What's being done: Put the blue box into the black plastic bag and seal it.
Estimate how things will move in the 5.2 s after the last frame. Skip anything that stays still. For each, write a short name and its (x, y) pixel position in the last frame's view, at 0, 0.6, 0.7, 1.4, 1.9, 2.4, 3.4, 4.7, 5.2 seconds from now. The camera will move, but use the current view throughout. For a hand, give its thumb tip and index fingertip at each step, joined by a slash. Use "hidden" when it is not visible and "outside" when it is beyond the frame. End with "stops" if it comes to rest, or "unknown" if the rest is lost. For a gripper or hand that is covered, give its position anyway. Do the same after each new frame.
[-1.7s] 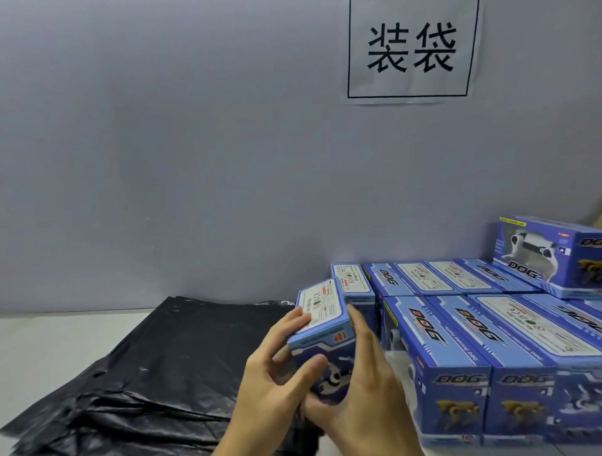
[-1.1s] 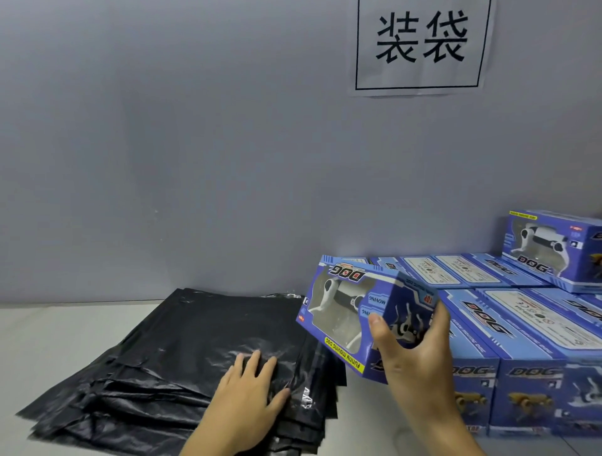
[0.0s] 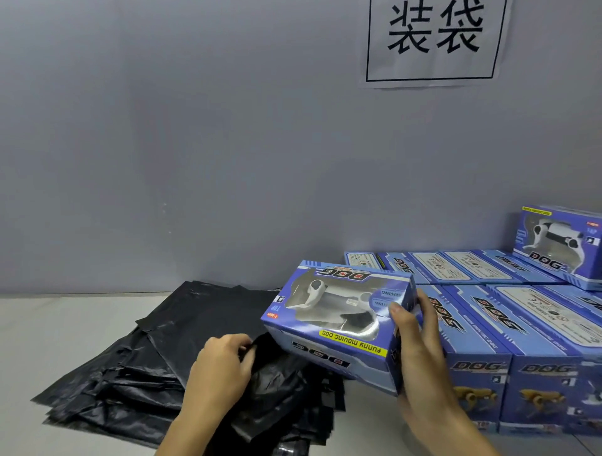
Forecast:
blue toy dog box: (339, 322) (313, 384) (316, 381) (322, 353) (304, 348) (304, 351) (313, 345) (327, 342) (307, 348)
black plastic mailer bag: (226, 334) (232, 325) (233, 321) (218, 328) (201, 327) (204, 328) (235, 313) (284, 299) (276, 298)
left hand: (256, 341)/(257, 344) (239, 323)/(231, 348) (245, 325)/(239, 344) (260, 327)/(268, 318) (258, 323)/(266, 314) (268, 325)/(277, 320) (260, 309)/(186, 308) (286, 316)/(292, 324) (278, 311)/(290, 321)
right hand: (389, 305)/(405, 281) (362, 327)/(340, 353) (365, 322)/(342, 347) (366, 324)/(375, 315) (341, 321)/(355, 321) (325, 333)/(345, 328) (342, 334)/(358, 325) (335, 332)/(349, 312) (306, 339)/(321, 316)

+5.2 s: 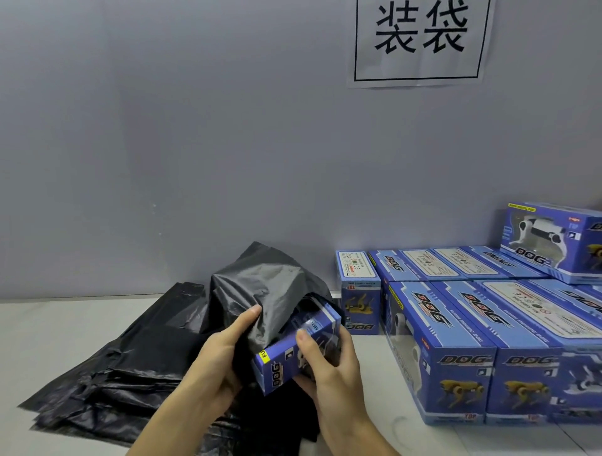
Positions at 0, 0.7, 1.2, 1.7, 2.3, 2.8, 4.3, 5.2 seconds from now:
blue toy dog box: (297, 346) (333, 342) hidden hidden (283, 354) (283, 354) hidden hidden
black plastic mailer bag: (263, 296) (279, 306) (276, 313) (270, 312) (267, 329) (265, 332) (256, 338) (257, 343)
left hand: (267, 309)/(281, 320) (288, 326)/(298, 342) (277, 311)/(290, 328) (266, 313)/(275, 332) (222, 303)/(208, 307) (232, 384)/(218, 347) (311, 370)/(298, 365) (142, 384)/(190, 345)
right hand: (296, 337)/(311, 314) (299, 336)/(324, 314) (301, 335)/(322, 308) (307, 357)/(303, 346) (335, 340)/(336, 317) (327, 359)/(331, 335) (321, 364)/(323, 349) (330, 381)/(324, 344)

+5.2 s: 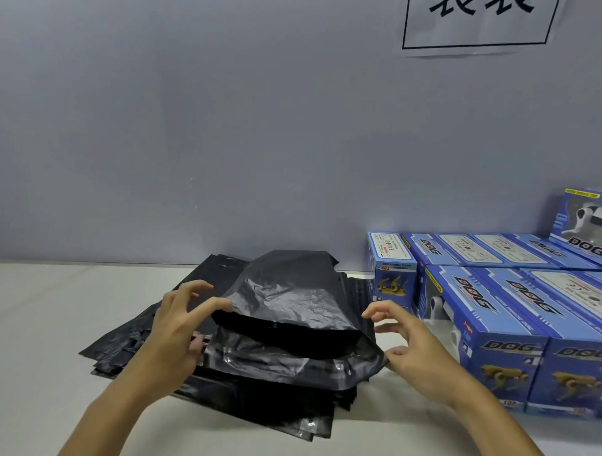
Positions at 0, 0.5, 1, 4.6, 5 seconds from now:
black plastic mailer bag: (293, 315) (295, 302) (298, 306) hidden outside
left hand: (187, 343)/(231, 311) (245, 333)/(251, 327) (245, 319)/(250, 320) unknown
right hand: (364, 357)/(361, 320) (355, 339)/(353, 332) (362, 320)/(367, 327) unknown

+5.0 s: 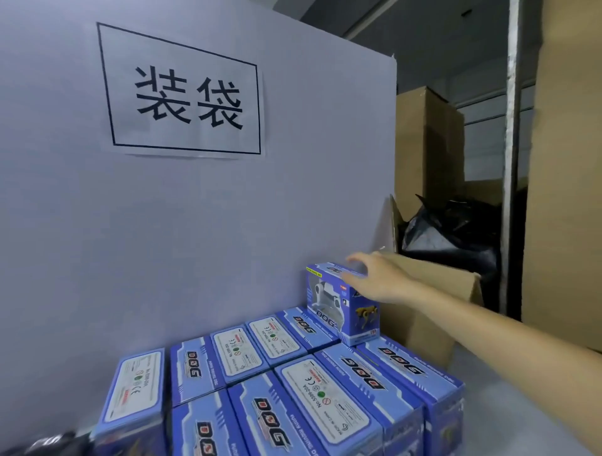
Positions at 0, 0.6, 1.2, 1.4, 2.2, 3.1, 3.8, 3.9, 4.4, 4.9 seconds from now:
blue toy dog box: (342, 303) (273, 314) (77, 345) outside outside outside outside outside outside outside

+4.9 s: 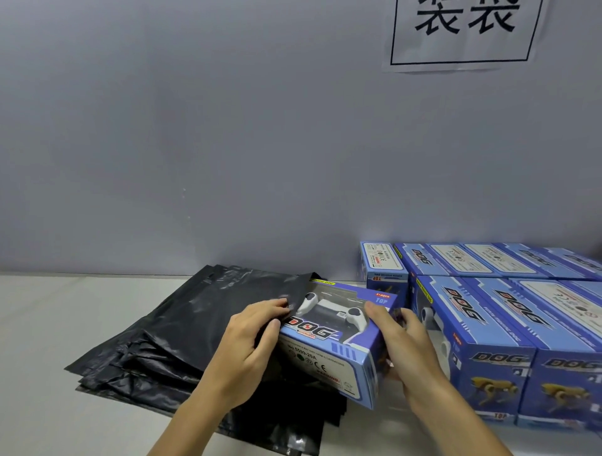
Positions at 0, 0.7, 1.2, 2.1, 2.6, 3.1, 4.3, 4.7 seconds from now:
blue toy dog box: (336, 337) (336, 335) (336, 355) (305, 341) (304, 344) (297, 340) (301, 352) (301, 349)
black plastic mailer bag: (230, 315) (263, 298) (266, 298) (270, 306) (277, 305) (285, 313) (286, 310) (290, 307)
left hand: (275, 320)/(292, 304) (287, 317)/(296, 293) (322, 347)/(325, 305) (290, 348)/(295, 312) (299, 345)/(295, 308) (278, 335)/(263, 294) (295, 356)/(288, 320) (270, 354)/(274, 312)
right hand: (367, 303)/(371, 311) (360, 307)/(367, 314) (341, 318)/(349, 319) (357, 341)/(353, 333) (371, 333)/(365, 343) (363, 336)/(364, 341) (337, 348)/(328, 346) (303, 365)/(309, 373)

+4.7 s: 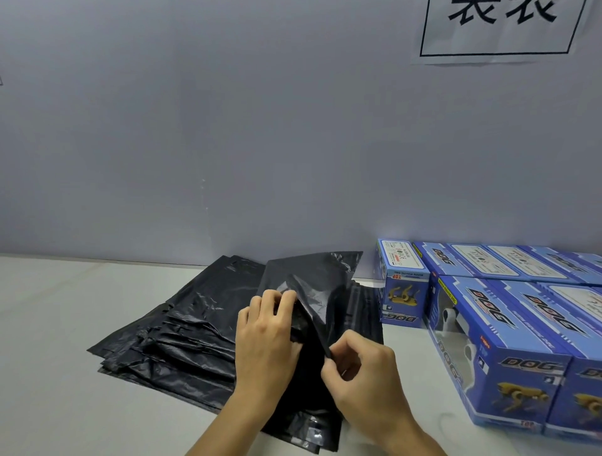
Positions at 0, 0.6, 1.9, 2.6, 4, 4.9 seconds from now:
black plastic mailer bag: (310, 301) (319, 313) (313, 321) (316, 315) (316, 322) (314, 325)
left hand: (288, 347)/(293, 306) (270, 337)/(277, 331) (245, 369)/(291, 362) (257, 326)/(267, 321) (250, 311)/(258, 321) (264, 333)/(264, 336)
right hand: (323, 360)/(330, 368) (365, 343)/(369, 328) (381, 373)/(348, 349) (357, 374)/(358, 340) (380, 313)/(378, 320) (362, 332)/(375, 327)

